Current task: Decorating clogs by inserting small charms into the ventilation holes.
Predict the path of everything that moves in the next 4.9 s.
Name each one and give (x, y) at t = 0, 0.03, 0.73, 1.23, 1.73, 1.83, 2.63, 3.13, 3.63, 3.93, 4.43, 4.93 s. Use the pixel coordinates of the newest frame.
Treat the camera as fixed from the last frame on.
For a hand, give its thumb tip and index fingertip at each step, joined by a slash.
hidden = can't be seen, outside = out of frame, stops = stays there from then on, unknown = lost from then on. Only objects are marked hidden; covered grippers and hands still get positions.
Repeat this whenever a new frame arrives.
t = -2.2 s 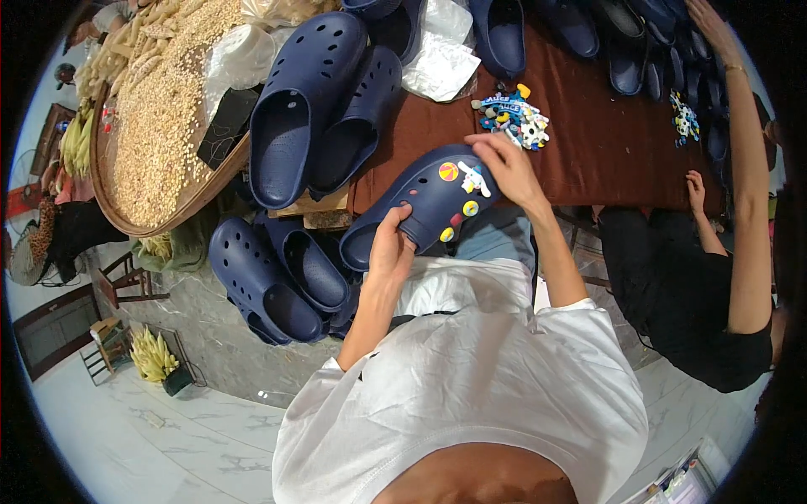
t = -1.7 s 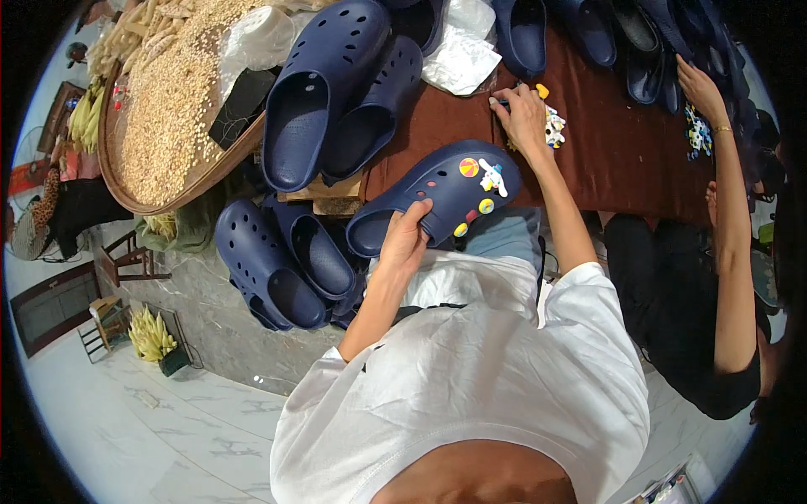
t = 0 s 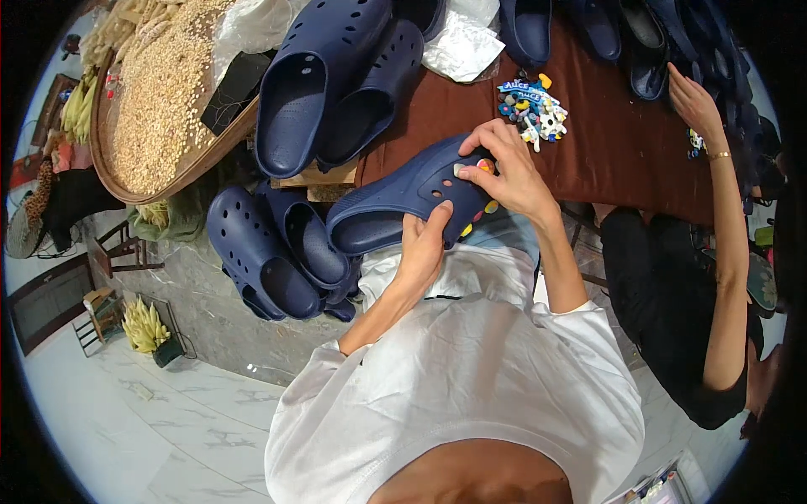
navy clog with beach ball charm: (414, 193) (414, 193) (410, 193) (420, 190) (423, 186) (423, 185) (419, 182) (421, 183) (432, 182) (430, 187) (429, 186) (422, 182)
beach ball charm: (485, 166) (486, 167) (475, 164) (467, 162) (480, 170) (478, 170) hidden hidden (481, 170) (481, 167) (489, 181) hidden
grey square charm: (459, 170) (459, 170) (448, 166) (439, 163) (451, 167) (452, 167) hidden hidden (453, 165) (454, 165) (463, 174) hidden
left hand: (450, 203)/(453, 182) (450, 203)/(453, 182) (437, 196)/(442, 180) (423, 188)/(431, 177) (424, 190)/(433, 183) (428, 189)/(438, 182) (443, 182)/(439, 178) (441, 183)/(437, 176) (425, 179)/(436, 175) (419, 186)/(430, 181) (441, 191)/(435, 178) (437, 191)/(437, 177)
right hand: (462, 174)/(469, 153) (462, 174)/(469, 154) (452, 172)/(458, 161) (487, 133)/(488, 129) (503, 112)/(506, 104) (502, 114)/(504, 107) (456, 192)/(455, 175) (457, 190)/(454, 178) (509, 128)/(507, 121) (502, 103)/(507, 92) (503, 104)/(508, 99) (456, 187)/(455, 178)

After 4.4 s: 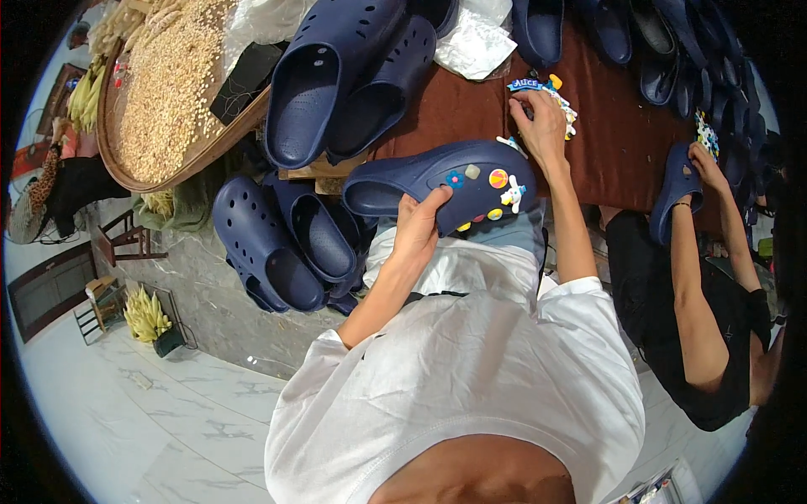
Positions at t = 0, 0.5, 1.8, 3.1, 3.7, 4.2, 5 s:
navy clog with beach ball charm: (438, 181) (431, 178) (431, 178) (430, 183) (445, 174) (482, 145) (524, 12)
beach ball charm: (498, 179) hidden hidden hidden (490, 156) (483, 114) outside
grey square charm: (472, 171) hidden hidden hidden (457, 154) (449, 128) hidden
blue flower charm: (454, 179) (451, 179) (452, 176) (460, 180) (446, 166) (446, 145) outside
small dark charm: hidden (458, 176) (464, 176) (471, 180) (435, 178) (433, 160) hidden
left hand: (450, 187)/(444, 174) (446, 187)/(446, 173) (444, 181)/(447, 177) (447, 184)/(449, 175) (436, 167)/(446, 163) (428, 146)/(442, 145) (437, 142)/(439, 128)
right hand: (513, 103)/(518, 98) (465, 183)/(464, 174) (466, 187)/(461, 171) (470, 190)/(469, 171) (513, 205)/(513, 199) (424, 239)/(446, 195) (531, 58)/(543, 54)

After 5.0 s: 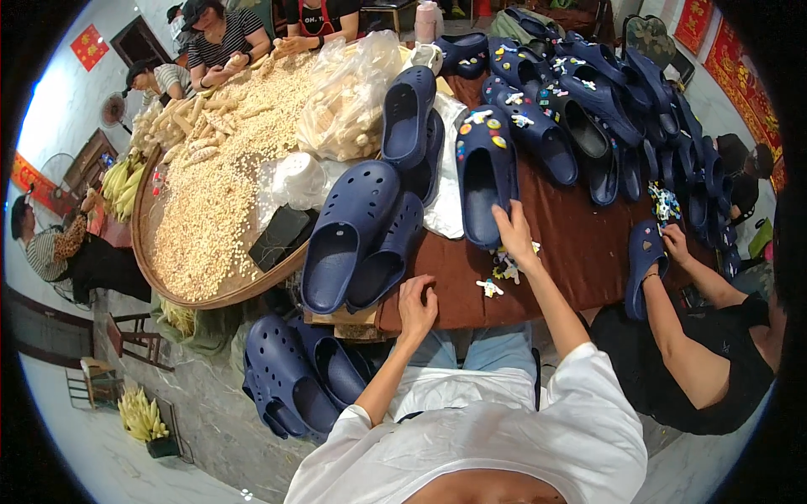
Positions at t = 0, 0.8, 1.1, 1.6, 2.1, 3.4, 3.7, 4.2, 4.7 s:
navy clog with beach ball charm: (485, 170) (466, 141) (467, 143) (467, 143) (463, 138) (483, 191) stops
navy clog: (494, 186) (494, 186) (502, 167) (504, 169) (510, 170) (445, 297) stops
beach ball charm: (465, 129) (460, 98) (464, 101) (464, 101) (462, 97) hidden hidden hidden hidden
blue flower charm: (460, 147) (454, 113) (456, 114) (456, 114) (452, 108) hidden hidden hidden hidden
white long-eared puppy charm: (489, 287) (489, 287) (489, 287) (489, 287) (489, 287) (489, 287) (489, 287) (486, 288) (473, 286)
left hand: (431, 292)/(431, 280) (433, 295)/(434, 285) (432, 293)/(434, 283) (452, 205)/(457, 206) (445, 191)/(455, 192) (455, 352)/(457, 330) (459, 331)/(450, 309) (456, 291)/(462, 292) (461, 312)/(461, 301)
right hand: (495, 209)/(506, 201) (483, 166)/(491, 159) (503, 174)/(517, 164) (515, 189)/(521, 179) (527, 190)/(529, 179) (466, 350)/(471, 336) (484, 327)/(483, 321) (487, 296)/(490, 280) (469, 297)/(476, 282)

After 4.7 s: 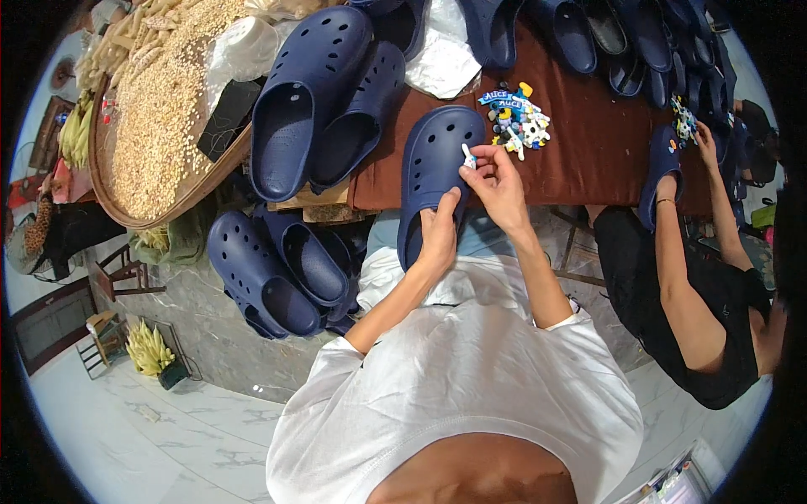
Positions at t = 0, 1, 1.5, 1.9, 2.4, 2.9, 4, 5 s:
navy clog: (438, 176) (432, 186) (431, 181) (433, 179) (426, 185) (422, 188) (423, 198) (418, 196)
white long-eared puppy charm: (469, 159) (465, 178) (461, 171) (461, 174) (458, 184) (456, 185) (462, 198) (450, 202)
yellow sunflower charm: hidden hidden (499, 143) (499, 143) (500, 141) (494, 147) (472, 168) (472, 177)
left hand: (454, 189)/(453, 175) (451, 201)/(449, 190) (445, 186)/(448, 178) (425, 184)/(434, 172) (424, 193)/(429, 182) (420, 192)/(426, 182) (429, 201)/(434, 198) (393, 216)/(386, 216)
right hand: (463, 171)/(472, 154) (467, 176)/(473, 172) (482, 176)/(480, 169) (506, 154)/(509, 146) (497, 147)/(505, 140) (502, 144)/(501, 141) (472, 167)/(472, 140) (485, 169)/(487, 149)

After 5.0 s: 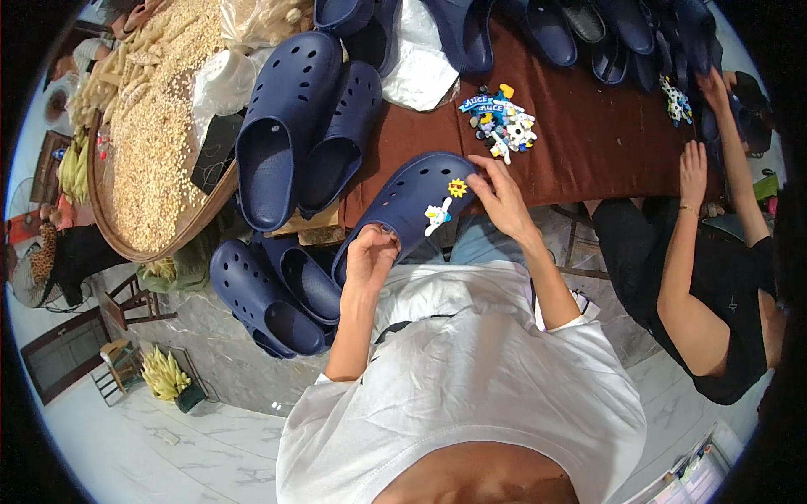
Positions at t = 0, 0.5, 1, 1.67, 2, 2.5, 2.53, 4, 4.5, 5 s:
navy clog: (406, 212) (397, 190) (399, 198) (400, 198) (400, 192) (395, 203) (394, 206) (393, 217) (388, 223) (388, 223)
white long-eared puppy charm: (438, 215) (424, 181) (428, 198) (430, 194) (429, 181) (423, 193) (423, 196) (433, 216) (436, 226) (433, 227)
yellow sunflower charm: (458, 188) (433, 150) (439, 162) (441, 160) (439, 150) (432, 162) (432, 166) (447, 188) (453, 198) (451, 200)
left hand: (383, 234)/(376, 234) (379, 203)/(382, 195) (380, 205)/(384, 198) (388, 197)/(389, 190) (388, 190)/(393, 179) (386, 199)/(392, 184) (386, 199)/(392, 185) (421, 203)/(421, 186) (423, 217)/(425, 200) (423, 212)/(427, 196)
right hand: (471, 178)/(473, 156) (466, 235)/(462, 232) (444, 193)/(442, 190) (433, 206)/(430, 202) (468, 225)/(466, 221) (442, 134)/(445, 131) (442, 136)/(445, 134) (440, 173)/(439, 166) (442, 184)/(444, 165) (436, 184)/(434, 155)

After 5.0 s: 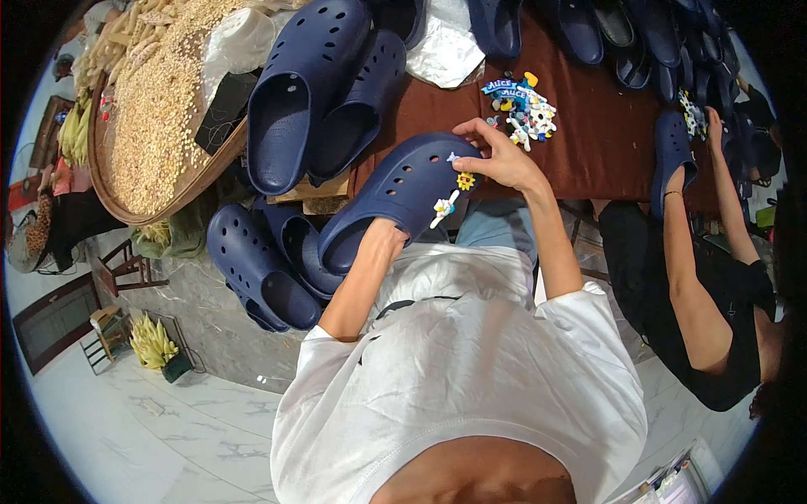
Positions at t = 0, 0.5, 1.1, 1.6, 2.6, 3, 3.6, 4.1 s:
navy clog: (398, 199) (401, 192) (401, 192) (406, 191) (399, 199) (398, 197) (405, 180) (415, 184)
white long-eared puppy charm: (444, 208) (434, 195) (440, 195) (445, 198) (452, 215) stops
yellow sunflower charm: (465, 181) (453, 163) (459, 165) (467, 171) (476, 193) (476, 191) (480, 191) (483, 192)
grey-blue figure charm: (453, 159) (438, 146) (446, 148) (455, 151) hidden hidden (477, 165) (481, 170)
round teal and pink charm: (492, 121) (492, 121) (492, 121) (490, 124) (450, 164) (448, 162) (461, 158) (462, 161)
left hand: (435, 191)/(440, 175) (436, 185)/(443, 170) (433, 173)/(439, 156) (423, 183)/(427, 166) (421, 189)/(424, 175) (414, 185)/(419, 174) (400, 191)/(410, 184) (406, 171)/(419, 168)
right hand: (453, 163)/(453, 135) (475, 166)/(472, 154) (460, 176)/(465, 155) (492, 129)/(494, 116) (454, 165)/(455, 141) (451, 165)/(448, 138) (456, 172)/(463, 134) (497, 126)/(506, 117)

